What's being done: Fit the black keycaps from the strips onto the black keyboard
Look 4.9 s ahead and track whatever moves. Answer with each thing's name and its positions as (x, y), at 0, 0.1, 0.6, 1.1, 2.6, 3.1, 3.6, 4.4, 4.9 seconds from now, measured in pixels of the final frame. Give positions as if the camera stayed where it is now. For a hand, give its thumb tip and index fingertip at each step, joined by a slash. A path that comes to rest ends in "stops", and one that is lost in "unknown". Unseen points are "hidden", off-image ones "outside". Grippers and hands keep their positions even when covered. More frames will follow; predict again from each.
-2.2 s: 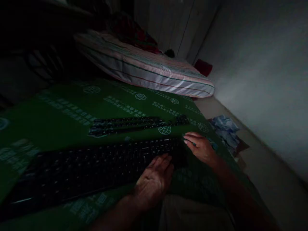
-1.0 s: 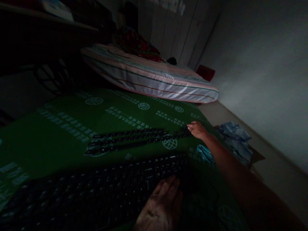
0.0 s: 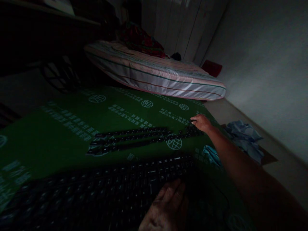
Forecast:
black keycap: (193, 122) (192, 122) (192, 121) (193, 155) (192, 170) (193, 170) (193, 170) (192, 170) hidden
right hand: (192, 123)/(190, 119) (191, 123)/(189, 120) (191, 123)/(189, 121) (193, 158)/(187, 156) (192, 171)/(187, 169) (194, 171)/(188, 168) (194, 172)/(188, 168) (193, 172)/(187, 169) (193, 179)/(188, 170)

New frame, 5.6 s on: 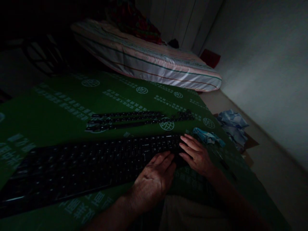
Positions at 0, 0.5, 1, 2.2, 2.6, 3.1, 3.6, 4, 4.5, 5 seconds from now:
right hand: (182, 154)/(178, 145) (184, 151)/(180, 145) (181, 153)/(177, 146) (181, 151)/(177, 145) (180, 151)/(177, 145) (180, 152)/(174, 146) (180, 150)/(177, 146) (179, 153)/(172, 147) (177, 152)/(169, 147) (186, 149)/(181, 142)

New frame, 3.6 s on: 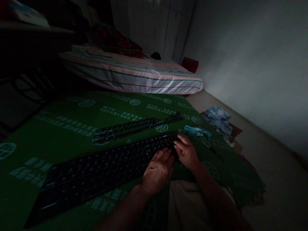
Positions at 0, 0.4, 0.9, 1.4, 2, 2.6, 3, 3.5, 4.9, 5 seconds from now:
right hand: (176, 146)/(173, 143) (175, 148)/(169, 145) (174, 148)/(167, 145) (180, 143)/(175, 139) (187, 139)/(183, 137) (191, 136)/(188, 134) (192, 136)/(189, 134) (189, 136)/(187, 134) (176, 113)/(177, 112) (175, 113)/(177, 112)

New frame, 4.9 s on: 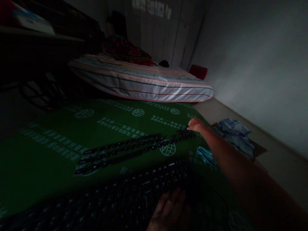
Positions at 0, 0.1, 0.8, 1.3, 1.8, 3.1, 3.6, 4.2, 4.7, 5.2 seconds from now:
black keycap: (189, 128) (189, 127) (196, 140) (203, 176) (200, 173) (199, 227) (199, 228) (202, 230) (202, 174) (201, 173)
left hand: (186, 217)/(188, 207) (186, 217)/(188, 207) (191, 228)/(190, 206) (194, 230)/(194, 206) outside/(204, 227) outside outside outside outside/(204, 221) outside/(209, 230)
right hand: (186, 126)/(188, 125) (186, 126)/(187, 125) (196, 141)/(192, 137) (206, 184)/(197, 169) (199, 179)/(194, 169) outside/(194, 213) outside/(193, 217) outside/(195, 225) (205, 181)/(196, 169) (204, 179)/(195, 168)

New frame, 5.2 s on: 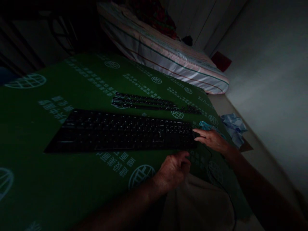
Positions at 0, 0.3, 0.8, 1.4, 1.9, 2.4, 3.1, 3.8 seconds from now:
right hand: (196, 138)/(191, 131) (196, 138)/(190, 131) (195, 138)/(190, 131) (195, 138)/(190, 130) (194, 138)/(189, 131) (194, 137)/(190, 131) (192, 141)/(192, 130) (189, 142)/(191, 132)

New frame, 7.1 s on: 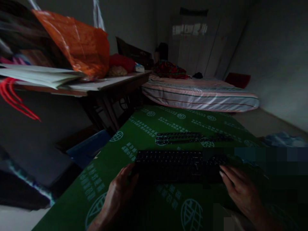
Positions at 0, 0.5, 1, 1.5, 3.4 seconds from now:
left hand: (137, 175)/(135, 165) (134, 181)/(135, 170) (134, 189)/(138, 175) (140, 205)/(145, 197) unknown
right hand: (222, 176)/(219, 168) (185, 198)/(179, 192) (170, 210)/(162, 207) (168, 212)/(161, 210) (158, 135)/(159, 136)

